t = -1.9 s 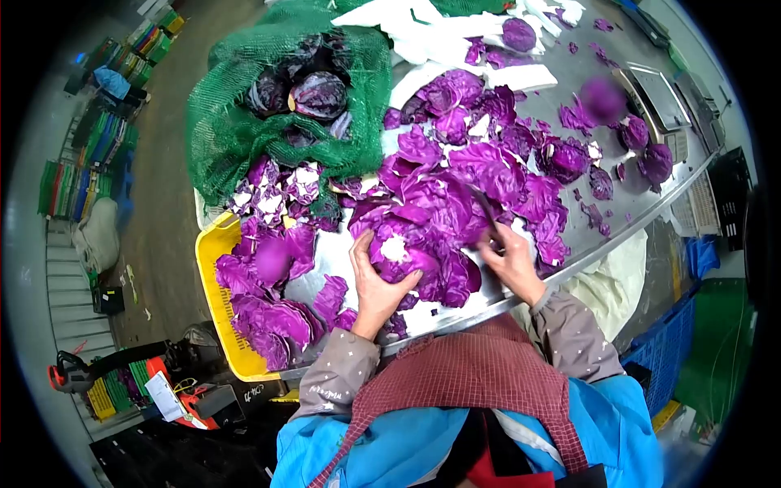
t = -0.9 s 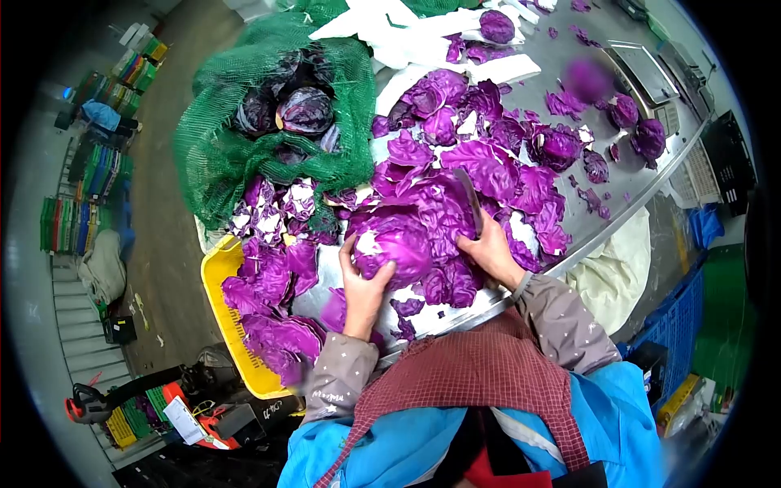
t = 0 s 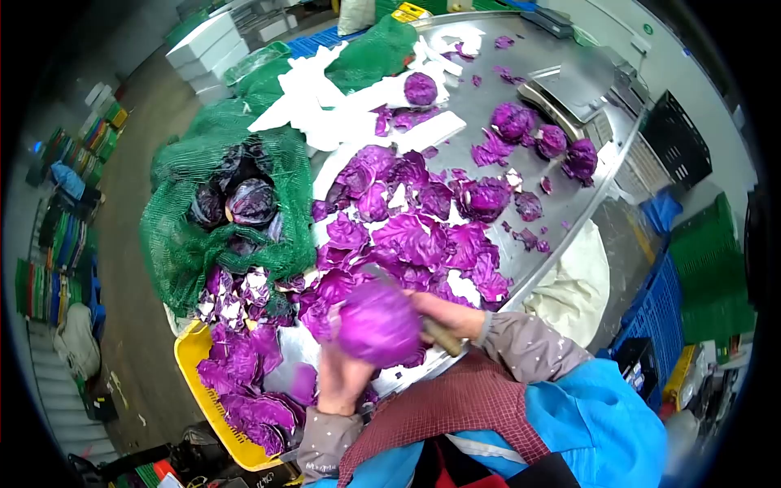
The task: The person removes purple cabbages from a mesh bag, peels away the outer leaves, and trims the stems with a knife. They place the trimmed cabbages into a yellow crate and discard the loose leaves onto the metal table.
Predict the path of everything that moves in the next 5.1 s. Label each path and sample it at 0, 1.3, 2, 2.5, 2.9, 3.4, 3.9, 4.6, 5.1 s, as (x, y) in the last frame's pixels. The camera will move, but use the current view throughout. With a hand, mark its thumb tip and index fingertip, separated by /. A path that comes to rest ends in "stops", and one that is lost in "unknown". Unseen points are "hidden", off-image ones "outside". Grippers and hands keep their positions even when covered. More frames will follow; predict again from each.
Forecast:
curved knife: (421, 320) (247, 185) (267, 185) (312, 247) (331, 327) (346, 282) (329, 285) (303, 290) (335, 285)
purple cabbage: (377, 323) hidden (516, 145) stops
purple cabbage: (251, 203) (251, 203) (254, 209) (274, 315) (322, 329) (338, 313) (322, 346) (334, 334) (312, 368)
left hand: (320, 333)/(355, 304) (201, 372)/(195, 366) (265, 229)/(231, 221) (269, 332)/(246, 306) (335, 334)/(289, 316) (355, 316)/(312, 297) (344, 361)/(292, 342) (348, 349)/(305, 325) (319, 371)/(277, 369)
right hand: (411, 297)/(388, 297) (269, 206)/(255, 190) (265, 206)/(270, 190) (328, 286)/(320, 262) (369, 325)/(355, 319) (372, 288)/(366, 284) (360, 306)/(366, 300) (321, 303)/(305, 290) (354, 311)/(345, 297)

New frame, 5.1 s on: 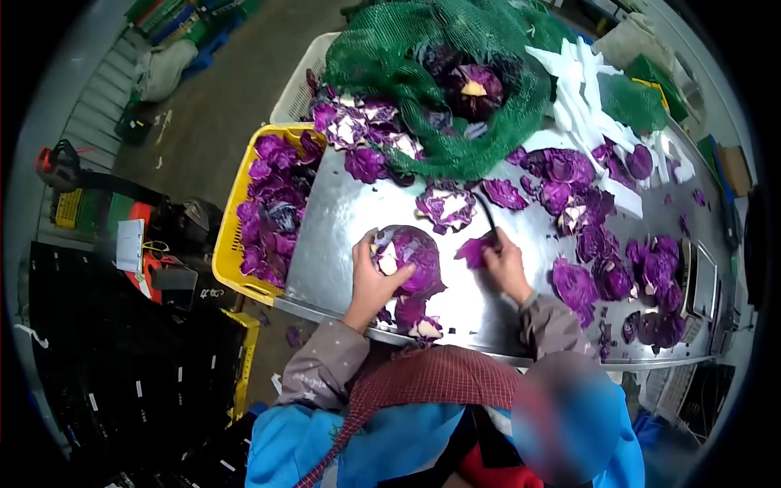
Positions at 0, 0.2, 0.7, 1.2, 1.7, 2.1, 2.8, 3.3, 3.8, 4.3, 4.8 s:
curved knife: (489, 220) (480, 222) (425, 229) (453, 193) (433, 219) (450, 197) (462, 254) (471, 207) (423, 229) (443, 196) (469, 217)
purple cabbage: (405, 259) (415, 257) (417, 247) (431, 247) (437, 243) (443, 242) (404, 254) (414, 253) (435, 249) (433, 261) (411, 260)
left hand: (412, 267)/(373, 230) (425, 274)/(382, 228) (438, 271)/(399, 227) (444, 273)/(405, 233) (449, 264)/(420, 219) (461, 263)/(428, 214) (421, 252)/(367, 229) (434, 271)/(396, 231) (440, 274)/(404, 229) (433, 286)/(393, 244) (406, 291)/(364, 249)
right hand: (483, 252)/(485, 235) (479, 250)/(475, 224) (450, 251)/(434, 225) (457, 207)/(457, 191) (458, 251)/(449, 221) (465, 226)/(458, 201) (469, 268)/(473, 255) (489, 235)/(482, 214) (455, 246)/(434, 222) (452, 218)/(461, 207) (460, 248)/(464, 248)

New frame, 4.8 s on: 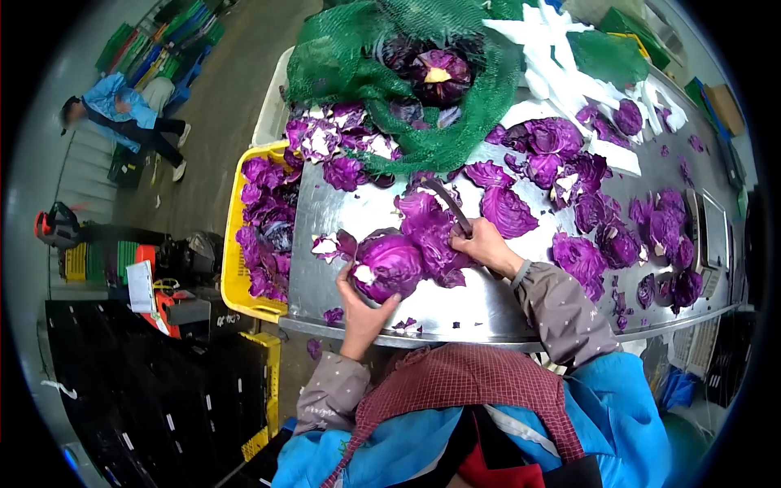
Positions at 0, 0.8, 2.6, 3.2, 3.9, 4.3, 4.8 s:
curved knife: (454, 207) hidden hidden hidden (469, 62) (489, 170) (440, 237)
purple cabbage: (387, 267) (357, 265) (577, 245) (616, 275) (648, 304) stops
purple cabbage: (439, 77) (439, 77) (439, 77) (439, 77) (443, 77) (428, 162) (409, 242)
bunch of loose cabbage leaves: (433, 238) (433, 238) (406, 246) hidden hidden hidden hidden
left hand: (400, 293)/(352, 259) (356, 275)/(333, 245) (452, 283)/(456, 243) (381, 122)/(366, 105) (448, 109)/(419, 100) (413, 180)/(377, 156) (421, 265)/(375, 214)
right hand: (449, 241)/(454, 240) (421, 232)/(430, 190) (605, 261)/(589, 250) (628, 159)/(633, 141) (462, 79)/(468, 70) (460, 210)/(477, 174) (466, 263)/(455, 238)

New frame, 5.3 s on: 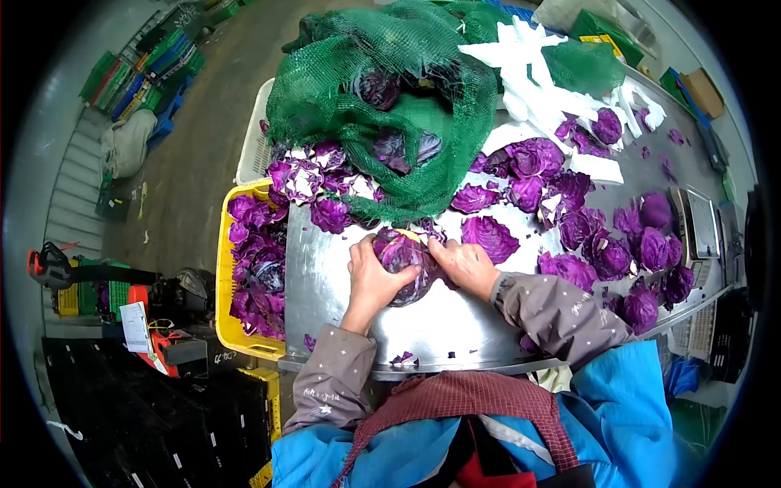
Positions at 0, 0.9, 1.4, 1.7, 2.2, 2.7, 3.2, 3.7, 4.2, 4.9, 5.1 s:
curved knife: (410, 275) (380, 271) (383, 223) (426, 254) (387, 277) (421, 234) (389, 278) (410, 234) (395, 254) (429, 271) (420, 270)
purple cabbage: (402, 265) (389, 291) (412, 298) (375, 314) (394, 297) (383, 299) (397, 295) (384, 293) (397, 287) (393, 301) (402, 308)
left hand: (415, 270)/(371, 236) (406, 298)/(352, 267) (422, 314)/(383, 267) (384, 325)/(336, 300) (415, 303)/(359, 273) (389, 316)/(335, 275) (416, 311)/(358, 269) (392, 315)/(338, 275) (418, 302)/(371, 266) (406, 310)/(352, 284) (433, 324)/(380, 284)
right hand: (446, 257)/(438, 248) (416, 285)/(389, 265) (400, 240)/(397, 224) (431, 276)/(439, 263) (418, 286)/(392, 269) (430, 252)/(432, 238) (428, 288)/(400, 268) (428, 252)/(422, 239) (422, 268)/(402, 248) (441, 283)/(441, 268) (460, 255)/(465, 220)

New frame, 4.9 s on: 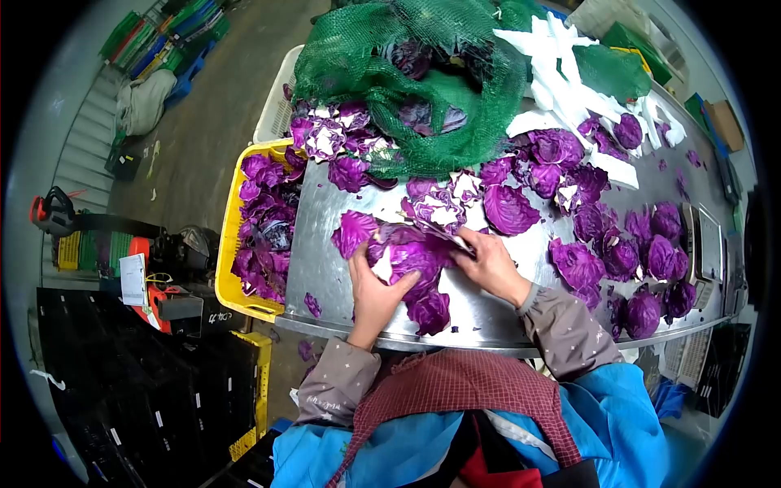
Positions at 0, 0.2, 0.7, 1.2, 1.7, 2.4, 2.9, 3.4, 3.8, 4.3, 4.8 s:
curved knife: (444, 238) (435, 235) (413, 227) (399, 247) hidden hidden (423, 204) (403, 211) (404, 232) (379, 232) (386, 209)
purple cabbage: (406, 260) (416, 267) (425, 267) (417, 277) (413, 279) (375, 295) (354, 281) (360, 273) (382, 268) (384, 257) (390, 259)
left hand: (416, 275)/(364, 243) (443, 293)/(393, 244) (449, 297)/(414, 242) (439, 305)/(402, 249) (435, 311)/(398, 251) (388, 307)/(350, 267) (303, 292)/(336, 266) (313, 282)/(358, 258) (399, 299)/(343, 260) (403, 268)/(351, 230) (413, 271)/(358, 240)
right hand: (455, 251)/(456, 237) (477, 226)/(485, 191) (449, 254)/(449, 233) (429, 279)/(424, 233) (432, 257)/(423, 217) (392, 272)/(405, 217) (416, 271)/(416, 212) (405, 270)/(405, 233) (405, 273)/(409, 234) (415, 260)/(393, 227) (403, 221)/(404, 205)

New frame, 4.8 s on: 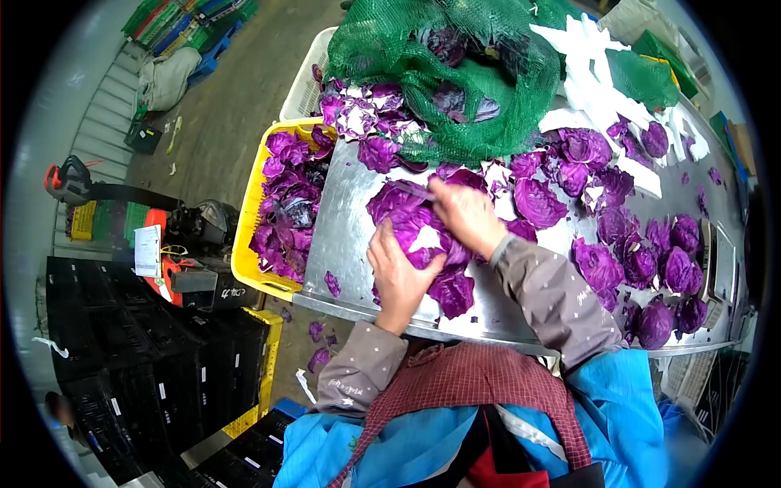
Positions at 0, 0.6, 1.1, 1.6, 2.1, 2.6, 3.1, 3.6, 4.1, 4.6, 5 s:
curved knife: (417, 192) (425, 214) (479, 194) (456, 214) (427, 239) (452, 198) (437, 187) (499, 207) hidden hidden hidden
purple cabbage: (417, 242) (409, 240) (403, 246) (406, 243) (402, 245) (404, 248) (379, 249) (426, 272) (638, 300) (677, 332) hidden
bunch of loose cabbage leaves: hidden hidden hidden hidden hidden hidden (446, 233) (446, 233) (460, 222) (302, 181) hidden
left hand: (439, 256)/(387, 220) (426, 257)/(379, 220) (417, 257)/(374, 223) (429, 251)/(381, 224) (415, 248)/(376, 225) (409, 252)/(373, 228) (343, 263)/(384, 240) (474, 282)/(460, 230) (548, 302)/(572, 259) (329, 174)/(322, 150) (456, 52)/(446, 32)
right hand: (434, 205)/(435, 188) (434, 249)/(442, 217) (470, 232)/(477, 223) (443, 244)/(428, 218) (461, 260)/(442, 237) (451, 239)/(463, 194) (430, 247)/(428, 201) (504, 249)/(511, 235) (638, 313)/(642, 295) (687, 348)/(679, 343) (685, 214)/(686, 205)

